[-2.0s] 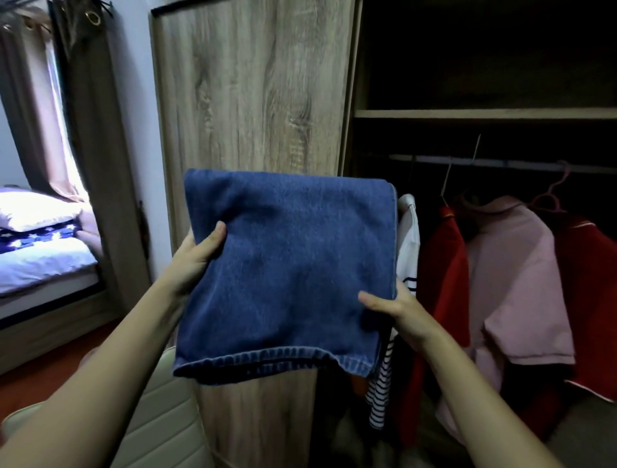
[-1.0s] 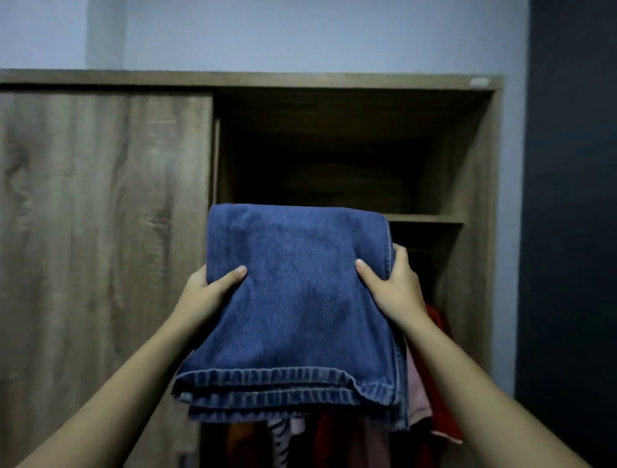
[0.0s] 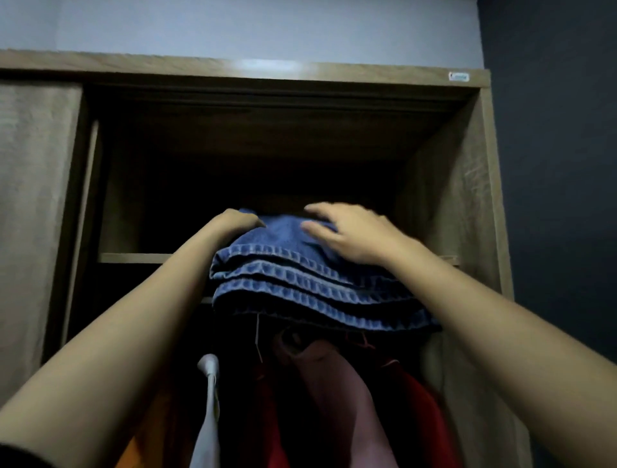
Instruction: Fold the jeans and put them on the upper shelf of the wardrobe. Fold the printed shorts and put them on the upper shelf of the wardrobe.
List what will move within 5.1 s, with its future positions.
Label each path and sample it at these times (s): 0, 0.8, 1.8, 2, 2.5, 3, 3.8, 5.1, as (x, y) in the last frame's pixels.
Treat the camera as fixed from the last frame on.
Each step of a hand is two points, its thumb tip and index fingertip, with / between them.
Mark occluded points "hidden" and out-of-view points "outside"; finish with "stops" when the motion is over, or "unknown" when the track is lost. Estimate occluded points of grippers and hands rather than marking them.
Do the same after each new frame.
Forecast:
blue denim jeans: (308, 270) (319, 260) (354, 236) (360, 241) (357, 248) (355, 244) hidden hidden
left hand: (265, 223)/(252, 224) (271, 314)/(283, 247) (329, 236)/(339, 214) (342, 252)/(342, 226) (324, 243)/(330, 238) (278, 225)/(279, 211) unknown
right hand: (302, 230)/(311, 204) (337, 275)/(321, 244) (378, 229)/(357, 215) (381, 250)/(369, 232) (391, 245)/(380, 239) (376, 250)/(380, 226) unknown

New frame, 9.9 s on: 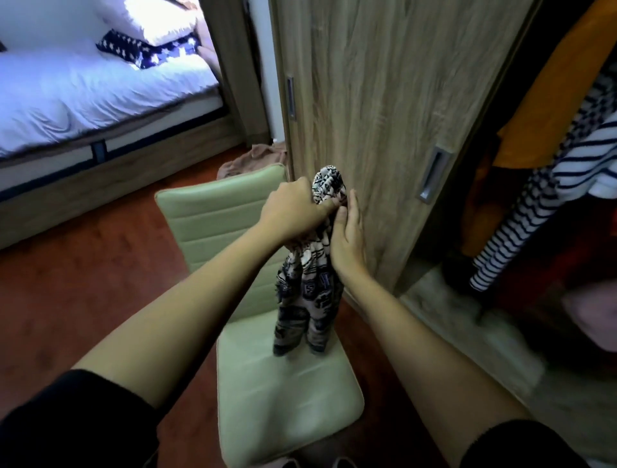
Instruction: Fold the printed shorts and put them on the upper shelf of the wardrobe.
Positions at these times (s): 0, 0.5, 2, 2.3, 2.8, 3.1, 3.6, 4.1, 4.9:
black and white elephant-print shorts: (310, 265) (307, 313) (277, 360) (273, 360) (278, 361) (275, 361) (274, 361) (273, 361) (290, 350)
left hand: (339, 198)/(308, 196) (294, 281)/(279, 285) (211, 373)/(200, 378) (210, 373)/(199, 379) (210, 376)/(196, 378) (212, 383)/(199, 377) (215, 386)/(196, 375) (210, 379)/(190, 368) (287, 392)/(277, 365)
right hand: (342, 211)/(351, 195) (301, 285)/(306, 271) (303, 391)/(295, 381) (295, 363)/(288, 360) (352, 384)/(363, 374) (331, 382)/(348, 365) (279, 396)/(276, 374) (265, 403)/(265, 380) (269, 356)/(280, 331)

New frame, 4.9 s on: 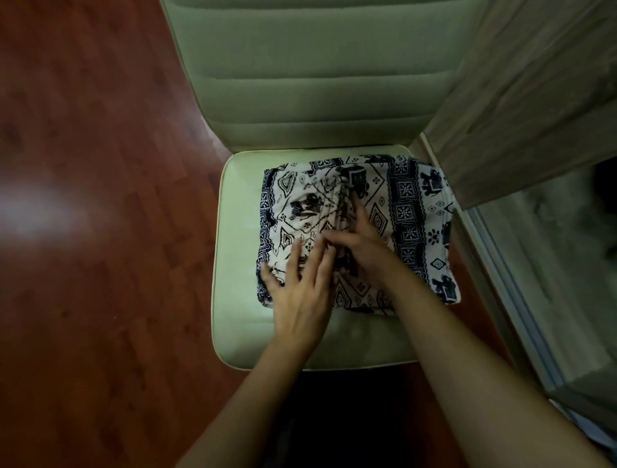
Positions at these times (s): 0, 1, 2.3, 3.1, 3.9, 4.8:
black and white elephant-print shorts: (355, 230) (362, 235) (350, 242) (341, 243) (343, 238) (341, 237)
left hand: (330, 292)/(326, 249) (296, 258)/(285, 246) (370, 339)/(369, 272) (289, 262)/(297, 231) (251, 210)/(254, 229) (251, 258)/(255, 264)
right hand: (316, 232)/(343, 189) (328, 267)/(332, 230) (382, 207)/(393, 208) (385, 231)/(416, 224) (426, 211)/(429, 219) (415, 239)/(422, 249)

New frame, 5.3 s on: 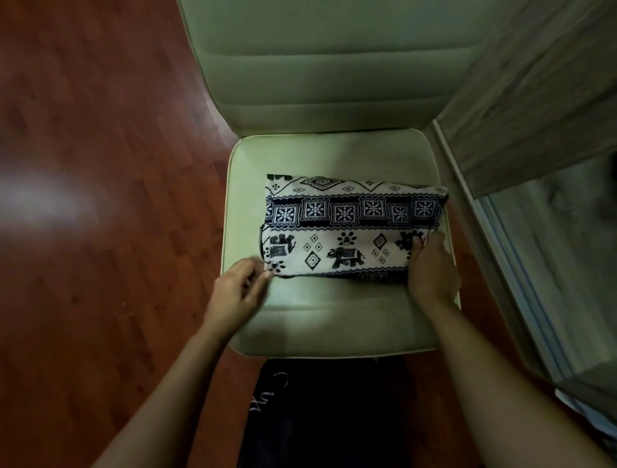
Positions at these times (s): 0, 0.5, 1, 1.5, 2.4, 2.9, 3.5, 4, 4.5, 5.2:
left hand: (266, 269)/(261, 276) (256, 245)/(251, 248) (270, 229)/(275, 232) (317, 241)/(304, 210) (316, 206)/(266, 202) (318, 194)/(285, 190) unknown
right hand: (420, 236)/(432, 240) (414, 231)/(445, 214) (318, 265)/(334, 217) (339, 241)/(344, 207) (390, 218)/(422, 207) (416, 211)/(415, 200) unknown

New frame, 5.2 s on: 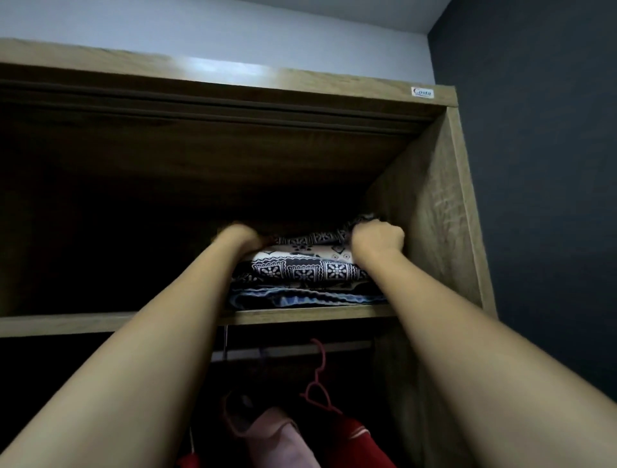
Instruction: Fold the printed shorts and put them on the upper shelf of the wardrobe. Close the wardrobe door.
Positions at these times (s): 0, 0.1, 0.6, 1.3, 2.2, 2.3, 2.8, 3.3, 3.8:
black and white elephant-print shorts: (307, 259) (304, 266) (306, 274) (312, 273) (340, 275) (340, 275) hidden hidden hidden
left hand: (270, 241)/(254, 243) (268, 254)/(257, 261) (283, 277)/(282, 256) (256, 279)/(281, 254) (23, 460)/(42, 369) outside unknown
right hand: (367, 237)/(364, 233) (366, 249)/(366, 244) (333, 286)/(326, 258) (373, 280)/(341, 259) outside outside unknown

